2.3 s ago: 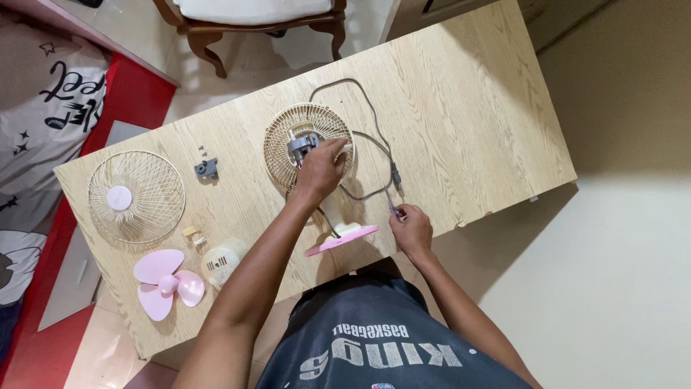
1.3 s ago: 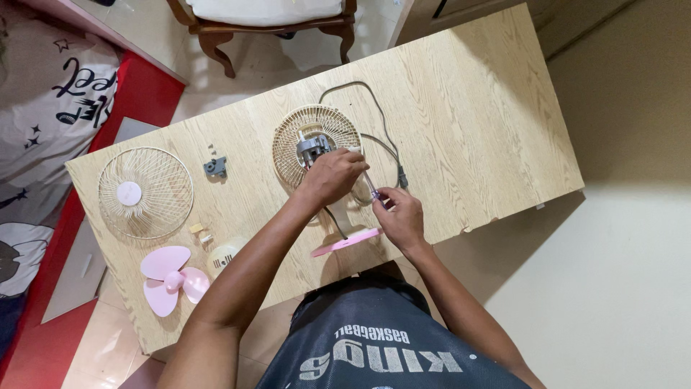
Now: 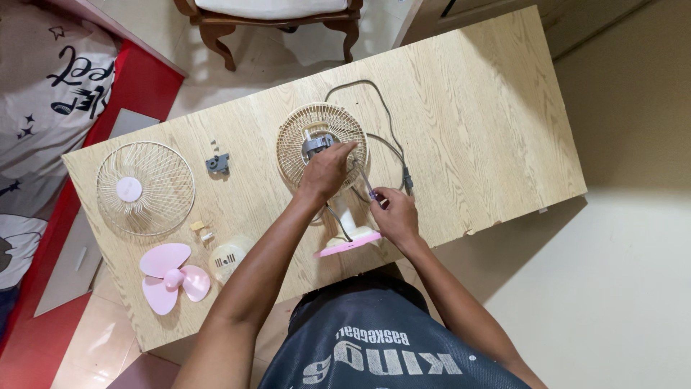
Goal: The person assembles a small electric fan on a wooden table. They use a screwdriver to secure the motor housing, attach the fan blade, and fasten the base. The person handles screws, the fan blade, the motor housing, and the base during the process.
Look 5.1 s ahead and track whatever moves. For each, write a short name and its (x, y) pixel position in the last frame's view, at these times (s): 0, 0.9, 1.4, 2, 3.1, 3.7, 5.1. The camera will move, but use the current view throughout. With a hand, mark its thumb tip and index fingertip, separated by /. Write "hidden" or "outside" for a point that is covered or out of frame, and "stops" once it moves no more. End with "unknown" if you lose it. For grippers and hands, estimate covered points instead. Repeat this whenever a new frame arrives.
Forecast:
right hand: (374, 201)/(375, 190) (370, 198)/(372, 190) (372, 195)/(371, 188) (374, 193)/(363, 194) (375, 192)/(362, 196) (368, 195)/(362, 190) (368, 194)/(359, 195)

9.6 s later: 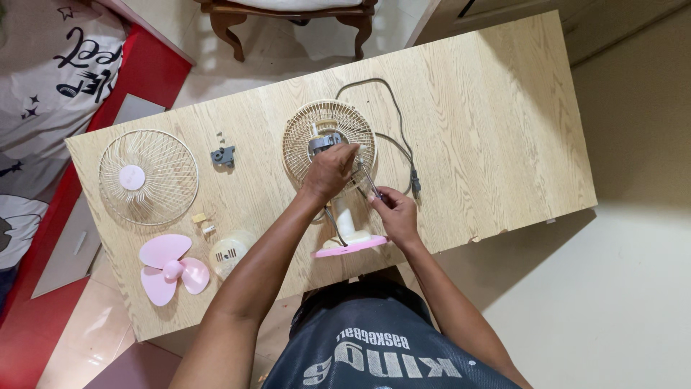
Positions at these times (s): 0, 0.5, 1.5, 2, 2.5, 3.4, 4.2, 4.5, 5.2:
purple-handled screwdriver: (375, 191) (371, 192) (395, 195) hidden hidden hidden (403, 216) stops
right hand: (371, 197)/(373, 190) (373, 200)/(369, 192) (391, 200)/(399, 191) (367, 167)/(362, 171) stops

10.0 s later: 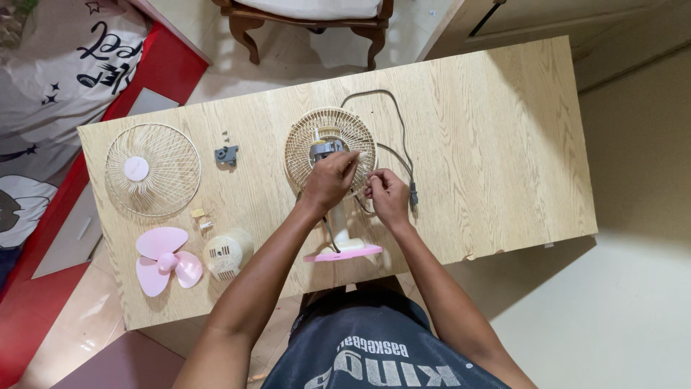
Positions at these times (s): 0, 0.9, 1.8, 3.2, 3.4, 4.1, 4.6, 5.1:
small cream plastic link piece: (357, 155) (307, 182) (215, 214) (234, 185) (234, 185) (234, 187) (229, 187) (225, 189)
small metal screw: (369, 175) (355, 177) (241, 207) (245, 180) (245, 180) stops
left hand: (356, 163)/(357, 155) (299, 200)/(293, 188) (183, 232)/(181, 228) (208, 194)/(205, 190) (207, 193)/(204, 190) (211, 194)/(208, 190) (205, 194)/(200, 188) (200, 221)/(195, 209)
right hand: (374, 176)/(368, 175) (352, 186)/(353, 182) (218, 222)/(221, 215) (226, 186)/(230, 180) (225, 187)/(229, 181) (225, 188)/(230, 179) (225, 188)/(233, 179) (237, 204)/(246, 191)

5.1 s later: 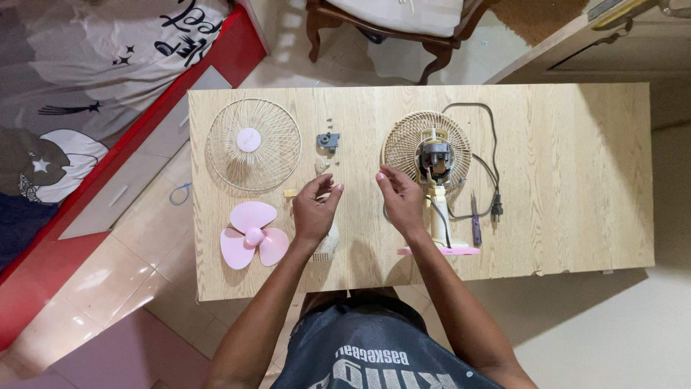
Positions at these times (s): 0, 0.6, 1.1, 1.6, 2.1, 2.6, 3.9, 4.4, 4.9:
dark power cord with plug: (492, 169) (492, 169) (492, 169) (492, 169) (498, 170) (513, 173) stops
left hand: (340, 186)/(331, 175) (380, 211)/(373, 196) (423, 206)/(415, 192) (430, 195)/(431, 186) (435, 206)/(444, 196) (440, 212)/(441, 206) (425, 272)/(416, 286) (407, 248)/(404, 248) (429, 207)/(425, 202)
right hand: (380, 176)/(383, 166) (460, 203)/(460, 193) (492, 206)/(490, 197) (484, 198)/(480, 188) (472, 196)/(467, 188) (462, 201)/(457, 193) stops

